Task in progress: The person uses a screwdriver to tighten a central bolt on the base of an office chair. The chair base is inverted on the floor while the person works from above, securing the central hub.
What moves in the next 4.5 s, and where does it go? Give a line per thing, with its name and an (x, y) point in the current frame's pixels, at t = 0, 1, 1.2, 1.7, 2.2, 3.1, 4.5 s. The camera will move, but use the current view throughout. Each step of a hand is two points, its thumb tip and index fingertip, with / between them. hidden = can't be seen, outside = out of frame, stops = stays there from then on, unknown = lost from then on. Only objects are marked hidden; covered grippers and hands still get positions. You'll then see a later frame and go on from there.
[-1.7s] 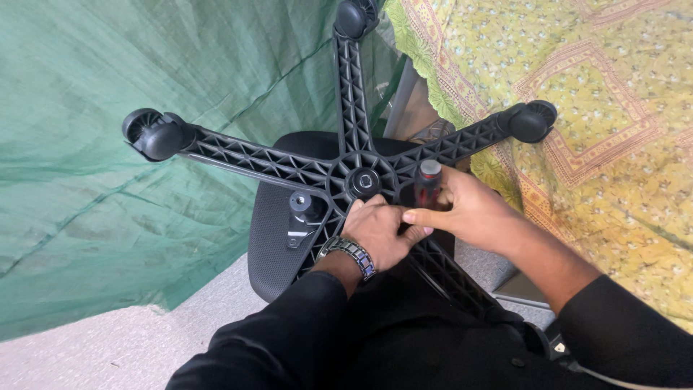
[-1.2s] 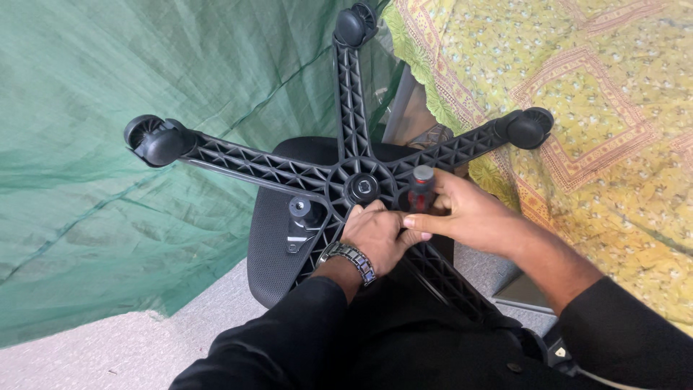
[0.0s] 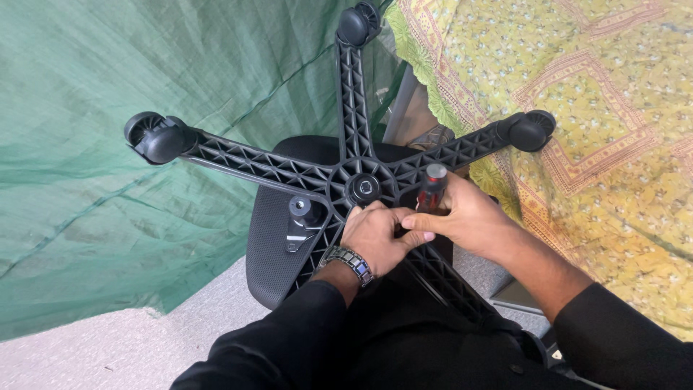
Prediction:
red and black screwdriver: (429, 195) (417, 196) (418, 196) (418, 192) (420, 196) (421, 196) (455, 170)
left hand: (432, 239)/(419, 228) (426, 236)/(412, 223) (424, 237)/(414, 226) (425, 239)/(414, 225) (425, 241)/(411, 230) (424, 239)/(412, 230) (417, 240)/(421, 227)
right hand: (409, 223)/(418, 198) (410, 221)/(401, 198) (403, 223)/(407, 206) (401, 221)/(405, 200) (399, 222)/(416, 203) (402, 222)/(400, 195) (436, 197)/(436, 194)

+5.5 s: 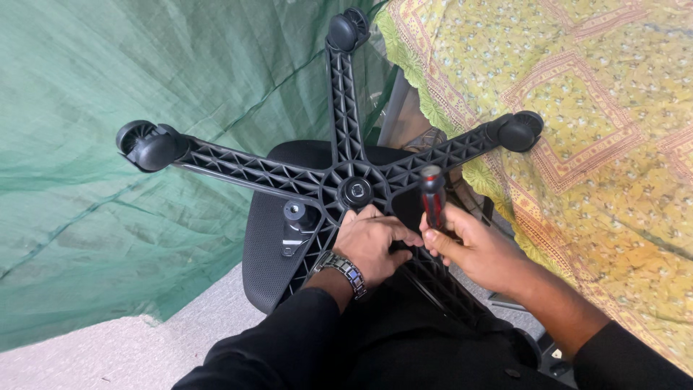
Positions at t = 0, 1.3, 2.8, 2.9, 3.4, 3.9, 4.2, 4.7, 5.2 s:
red and black screwdriver: (434, 206) (445, 249) (424, 226) (424, 225) (424, 224) (423, 225) (422, 225) (414, 229) (416, 232)
left hand: (407, 259)/(418, 246) (413, 271)/(418, 257) (443, 271)/(424, 253) (440, 269)/(424, 255) (440, 268)/(422, 255) (437, 270)/(419, 255) (432, 270)/(411, 258) (432, 269)/(420, 253) (434, 276)/(412, 261)
right hand: (425, 236)/(420, 234) (437, 278)/(424, 276) (413, 252)/(420, 235) (419, 255)/(418, 240) (418, 255)/(413, 235) (415, 256)/(424, 240) (419, 257)/(426, 241) (417, 259)/(416, 237) (419, 258)/(420, 244)

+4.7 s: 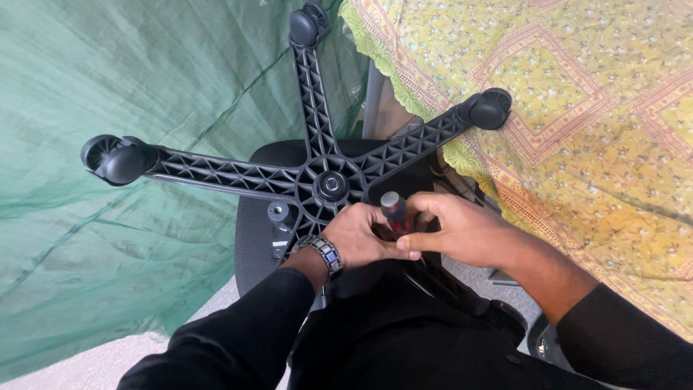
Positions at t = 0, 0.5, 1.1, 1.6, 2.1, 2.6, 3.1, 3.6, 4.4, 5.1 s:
left hand: (418, 257)/(408, 242) (422, 264)/(401, 251) (425, 270)/(406, 259) (426, 262)/(411, 248) (424, 259)/(422, 241) (426, 260)/(418, 249) (428, 259)/(417, 252) (428, 259)/(414, 255) (428, 261)/(419, 253) (430, 265)/(418, 253)

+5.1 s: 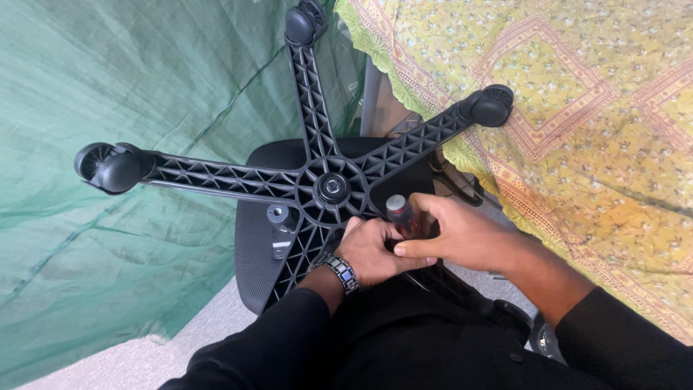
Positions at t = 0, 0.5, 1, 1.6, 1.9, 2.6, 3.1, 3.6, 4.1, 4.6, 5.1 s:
right hand: (398, 252)/(408, 232) (400, 251)/(414, 231) (404, 250)/(412, 232) (406, 246)/(409, 237) (406, 253)/(409, 234) (404, 250)/(409, 231) (408, 258)/(412, 236) (417, 252)/(420, 238) (414, 252)/(407, 239) (409, 253)/(413, 242) (405, 252)/(410, 234)

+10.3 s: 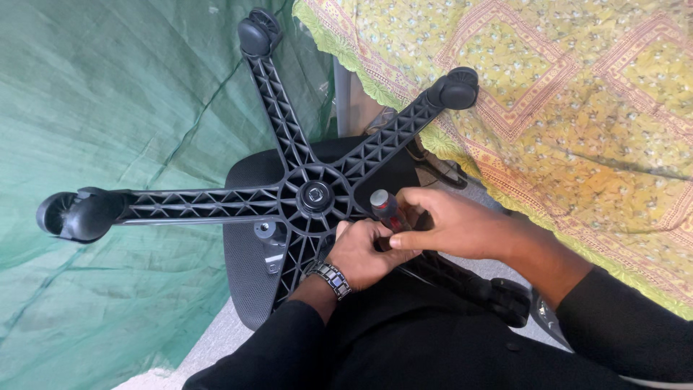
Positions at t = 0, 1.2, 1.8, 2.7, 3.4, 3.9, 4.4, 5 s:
red and black screwdriver: (390, 216) (392, 215) (391, 218) (316, 211) (312, 225) stops
left hand: (415, 253)/(404, 251) (416, 259)/(397, 257) (418, 260)/(407, 253) (274, 268)/(279, 259) (302, 288)/(293, 264) (307, 279)/(305, 264) (314, 271)/(316, 265) (313, 269)/(319, 271)
right hand: (392, 246)/(395, 227) (392, 249)/(397, 229) (384, 254)/(393, 231) (307, 227)/(301, 216) (305, 249)/(299, 236) (304, 254)/(299, 243) (307, 254)/(298, 241) (298, 252)/(300, 236)

